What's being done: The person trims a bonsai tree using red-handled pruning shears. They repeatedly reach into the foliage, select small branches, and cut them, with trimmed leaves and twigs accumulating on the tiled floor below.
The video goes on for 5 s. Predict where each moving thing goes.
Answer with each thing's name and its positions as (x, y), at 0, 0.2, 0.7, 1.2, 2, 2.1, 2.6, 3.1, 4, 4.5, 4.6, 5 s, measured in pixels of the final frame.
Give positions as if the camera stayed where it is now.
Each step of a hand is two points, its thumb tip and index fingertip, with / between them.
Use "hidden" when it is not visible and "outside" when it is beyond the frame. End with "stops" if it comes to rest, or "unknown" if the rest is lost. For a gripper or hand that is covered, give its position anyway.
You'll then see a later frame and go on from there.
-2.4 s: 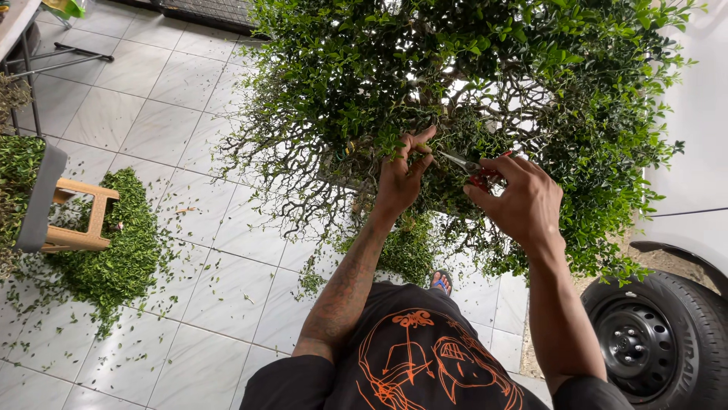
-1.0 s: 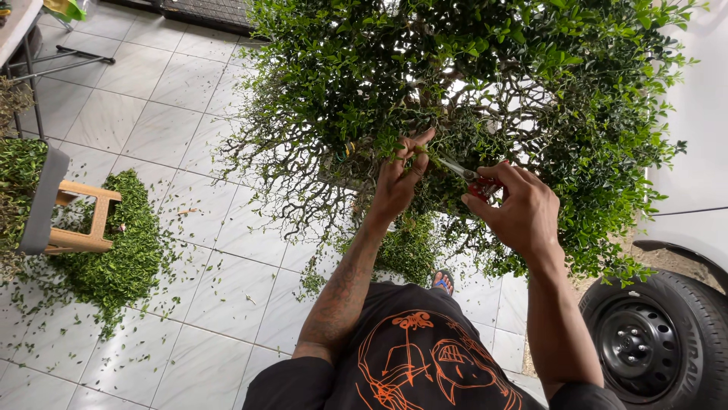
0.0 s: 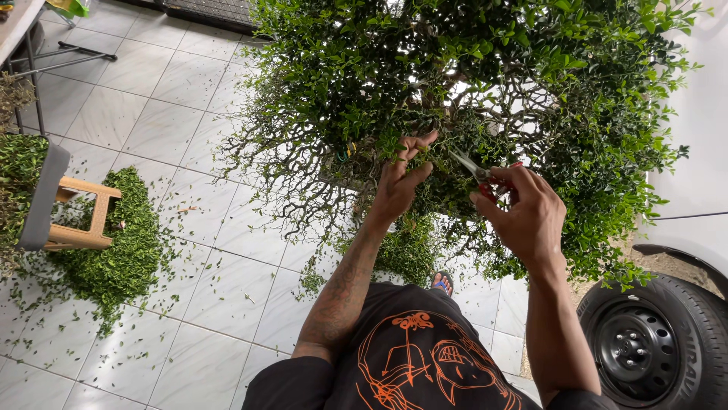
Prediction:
red-handled pruning shears: (482, 177) (482, 189) (470, 187) (488, 185) (472, 172) (470, 172) (464, 170) (469, 172) (461, 167) stops
left hand: (430, 160)/(431, 154) (437, 164)/(438, 148) (435, 159)/(438, 148) (430, 156)/(434, 139) (430, 160)/(432, 118) (431, 160)/(432, 118) (427, 164)/(429, 120) (427, 164)/(425, 118) (420, 155)/(416, 127) stops
right hand: (478, 193)/(493, 174) (473, 207)/(491, 186) (462, 203)/(477, 182) (475, 200)/(493, 182) (460, 186)/(472, 163) (458, 186)/(469, 162) (454, 184)/(466, 164) (456, 187)/(473, 167) (450, 183)/(464, 163) stops

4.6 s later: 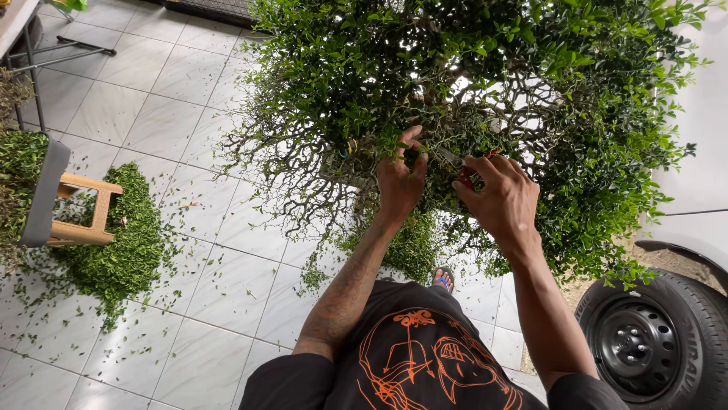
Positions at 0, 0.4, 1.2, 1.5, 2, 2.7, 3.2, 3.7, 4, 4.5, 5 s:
red-handled pruning shears: (464, 166) (464, 167) (463, 178) (458, 180) (449, 181) stops
left hand: (423, 157)/(419, 129) (422, 155)/(420, 127) (423, 152)/(418, 128) (410, 152)/(411, 129) stops
right hand: (455, 182)/(468, 160) (453, 182)/(466, 160) (456, 192)/(472, 174) (449, 197)/(466, 181) (441, 197)/(456, 179) stops

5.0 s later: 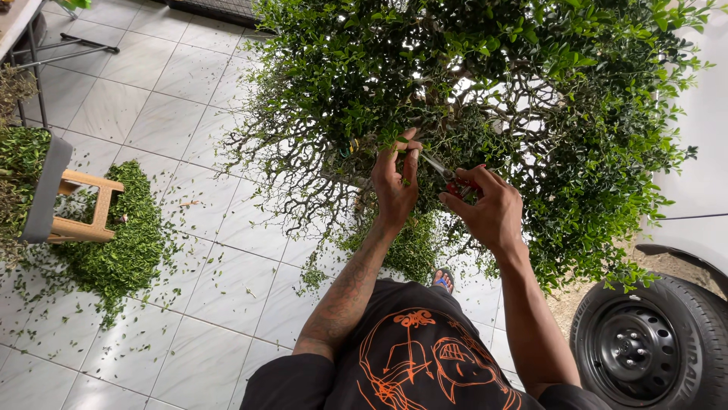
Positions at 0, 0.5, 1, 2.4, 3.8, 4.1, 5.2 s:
red-handled pruning shears: (450, 179) (450, 178) (473, 180) (470, 174) (468, 173) (470, 174) (474, 179)
left hand: (411, 150)/(412, 132) (413, 148)/(414, 131) (418, 162)/(412, 126) (433, 164)/(437, 157) (415, 148)/(436, 134) (419, 147)/(427, 145) (424, 157)/(421, 125)
right hand: (443, 193)/(458, 175) (442, 192)/(455, 175) (462, 198)/(480, 185) (455, 190)/(477, 170) (454, 187)/(480, 171) (458, 186)/(481, 171) (466, 193)/(483, 176)

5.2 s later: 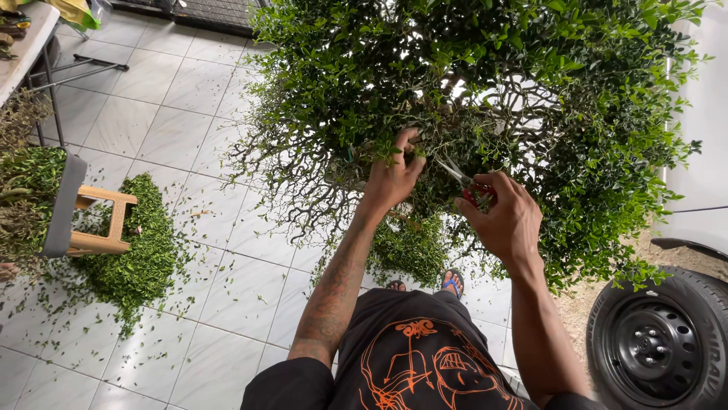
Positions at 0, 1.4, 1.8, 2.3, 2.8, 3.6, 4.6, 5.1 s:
red-handled pruning shears: (469, 184) (463, 203) (470, 208) (471, 206) (472, 206) (447, 197) (450, 196) (455, 202)
left hand: (419, 164)/(415, 133) (410, 159)/(415, 138) (414, 152)/(418, 133) (414, 159)/(428, 147) (417, 160)/(424, 156) (412, 168)/(413, 161) (412, 171)/(415, 161) (419, 168)/(421, 165)
right hand: (462, 199)/(478, 181) (461, 216)/(473, 198) (461, 226)/(479, 201) (461, 225)/(480, 199) (463, 221)/(482, 199) (441, 213)/(456, 198) (442, 209)/(456, 195) (448, 215)/(461, 201)

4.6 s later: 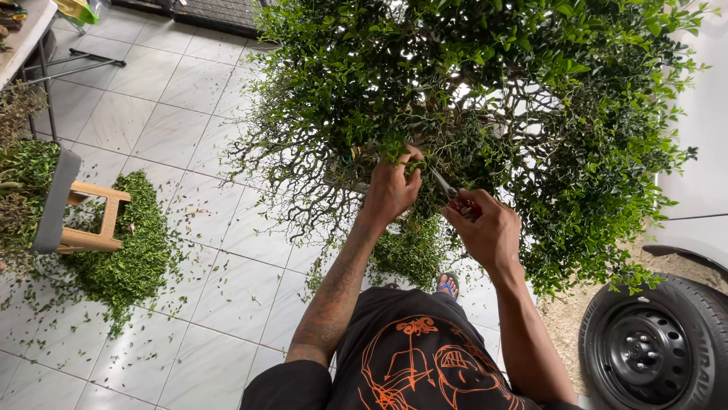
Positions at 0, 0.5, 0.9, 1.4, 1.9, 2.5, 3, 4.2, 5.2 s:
left hand: (416, 171)/(420, 161) (423, 168)/(425, 165) (420, 172)/(419, 155) (410, 167)/(416, 154) (409, 161)/(416, 145) (418, 171)/(418, 169) (419, 167)/(415, 168) (418, 170)/(416, 169) (403, 163)/(411, 159)

